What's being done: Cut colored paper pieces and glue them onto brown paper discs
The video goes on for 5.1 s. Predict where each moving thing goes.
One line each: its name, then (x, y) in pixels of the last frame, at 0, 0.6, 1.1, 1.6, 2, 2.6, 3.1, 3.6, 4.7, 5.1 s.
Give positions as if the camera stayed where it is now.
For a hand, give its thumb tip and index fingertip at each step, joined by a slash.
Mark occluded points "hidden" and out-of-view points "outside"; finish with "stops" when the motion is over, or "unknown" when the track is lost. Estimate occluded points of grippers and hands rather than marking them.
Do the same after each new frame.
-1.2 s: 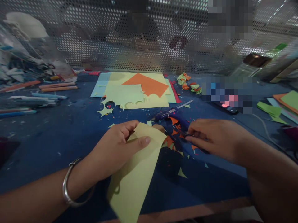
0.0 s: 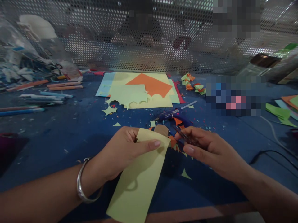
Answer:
long yellow paper sheet: (140, 173) (141, 173) (141, 175) (141, 176) (141, 179) (141, 182) (143, 185) (144, 187) (151, 182) (154, 182)
dark red thread snips: (185, 138) (182, 147) (180, 148) (181, 149) (181, 150) stops
left hand: (167, 143)/(163, 150) (167, 143)/(165, 150) (170, 145)/(165, 155) (169, 146)/(164, 156) (170, 148)/(164, 161) (170, 150)/(165, 162) (175, 156)/(168, 165) (176, 158)/(168, 165) (173, 152)/(170, 165) (174, 153)/(170, 166)
right hand: (183, 144)/(178, 141) (181, 150)/(185, 159) (181, 151)/(180, 159) (181, 151)/(181, 161) (181, 152)/(182, 162) (180, 153)/(182, 164) (178, 155)/(183, 166) (179, 154)/(185, 167) (178, 155)/(186, 167) (178, 153)/(189, 166)

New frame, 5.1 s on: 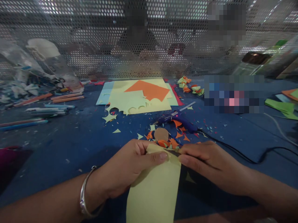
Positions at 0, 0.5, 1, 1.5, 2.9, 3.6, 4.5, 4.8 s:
long yellow paper sheet: (156, 187) (155, 188) (155, 189) (159, 188) (162, 188) (160, 192) (158, 193) (163, 193)
left hand: (174, 155)/(171, 170) (175, 154)/(173, 168) (172, 152)/(172, 169) (173, 151)/(174, 169) (177, 155)/(176, 173) (174, 153)/(172, 170) (174, 153)/(174, 166) (178, 155)/(178, 170)

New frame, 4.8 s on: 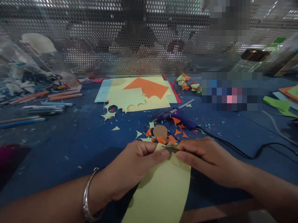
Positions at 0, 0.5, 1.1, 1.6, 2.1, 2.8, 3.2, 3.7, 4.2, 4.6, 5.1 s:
long yellow paper sheet: (162, 188) (162, 188) (163, 190) (163, 191) (161, 190) (118, 137) (114, 140) stops
dark red thread snips: (178, 151) (178, 152) (177, 152) (177, 153) (177, 152) (184, 139) (192, 134) (195, 136) hidden hidden hidden
thin yellow paper strip: hidden hidden hidden hidden hidden (170, 149) (170, 149) (170, 149) (170, 149) (178, 149) hidden
left hand: (176, 151)/(176, 165) (177, 151)/(174, 166) (179, 155)/(171, 172) (180, 156)/(172, 172) (182, 156)/(175, 173) (134, 111)/(118, 122) (129, 110)/(129, 104) (150, 169)/(162, 176) (161, 180)/(163, 183) (158, 174)/(165, 179) (165, 159)/(171, 147)
right hand: (177, 153)/(190, 164) (176, 152)/(189, 164) (176, 153)/(191, 166) (176, 156)/(190, 167) (174, 155)/(189, 166) (182, 141)/(189, 150) (187, 136)/(197, 139) (190, 138)/(201, 141) unknown

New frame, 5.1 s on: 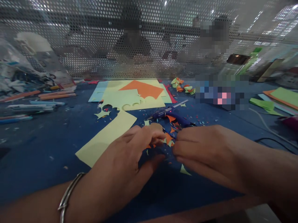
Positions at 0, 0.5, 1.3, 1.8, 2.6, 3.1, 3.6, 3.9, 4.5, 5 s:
thin yellow paper strip: hidden hidden (158, 119) (157, 120) (160, 123) (160, 127) (161, 127) (162, 126) (163, 128) (163, 129)
left hand: (159, 154)/(166, 140) (154, 152)/(165, 138) (163, 120)/(153, 119) (165, 123)/(150, 122) (165, 124)/(152, 124) (168, 127)/(156, 128) (171, 132)/(156, 128) (170, 132)/(158, 128) (171, 134)/(154, 126) (167, 135)/(154, 126)
right hand: (183, 153)/(185, 162) (172, 150)/(173, 155) (174, 133)/(168, 131) (166, 138)/(161, 140) (166, 127)/(167, 129) (163, 125)/(165, 126) (163, 126)/(167, 120) stops

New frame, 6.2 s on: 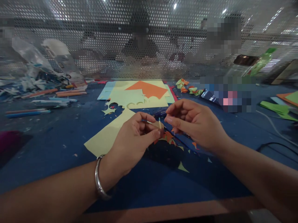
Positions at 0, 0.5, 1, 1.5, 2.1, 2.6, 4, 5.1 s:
dark red thread snips: hidden (192, 135) (187, 132) (181, 126) (171, 129) (176, 120) (180, 130) (188, 137)
thin yellow paper strip: (160, 125) (155, 119) (161, 127) (161, 128) (161, 127) (162, 126) (157, 121) (156, 121)
left hand: (167, 129)/(156, 122) (163, 122)/(154, 119) (169, 131)/(162, 129) (171, 133)/(166, 129) (170, 129)/(159, 124) (170, 130)/(158, 123) (166, 125)/(157, 124) (164, 124)/(157, 123)
right hand: (167, 120)/(170, 115) (181, 114)/(183, 117) (190, 135)/(198, 137) (183, 120)/(193, 125) (169, 125)/(173, 129) (169, 120)/(168, 114) (187, 137)/(189, 137) (175, 138)/(181, 141)

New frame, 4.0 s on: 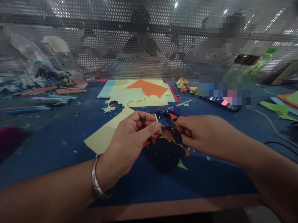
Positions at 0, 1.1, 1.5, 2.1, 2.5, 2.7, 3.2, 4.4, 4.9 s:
dark red thread snips: (179, 128) (187, 134) (191, 137) (191, 137) (191, 137) (191, 137) (191, 137) hidden hidden
thin yellow paper strip: (156, 119) (156, 119) (154, 118) (158, 123) (159, 123) (159, 121) (161, 125) (161, 129) (162, 132)
thin blue paintbrush: hidden hidden (181, 136) (187, 113) (184, 114) (182, 106) (175, 109) (182, 105) (184, 111)
left hand: (165, 122)/(157, 122) (164, 122)/(157, 121) (162, 120)/(155, 118) (167, 125)/(164, 125) (168, 125)/(165, 124) (168, 124)/(164, 123) (170, 127)/(165, 125) (164, 116)/(165, 130) (167, 122)/(164, 131)
right hand: (186, 135)/(188, 135) (174, 136)/(181, 139) (177, 130)/(181, 131) (183, 104)/(179, 95) (181, 106)/(180, 100) (183, 104)/(188, 105) (178, 104)/(185, 107) (177, 108)/(182, 107) (176, 108)/(180, 114)

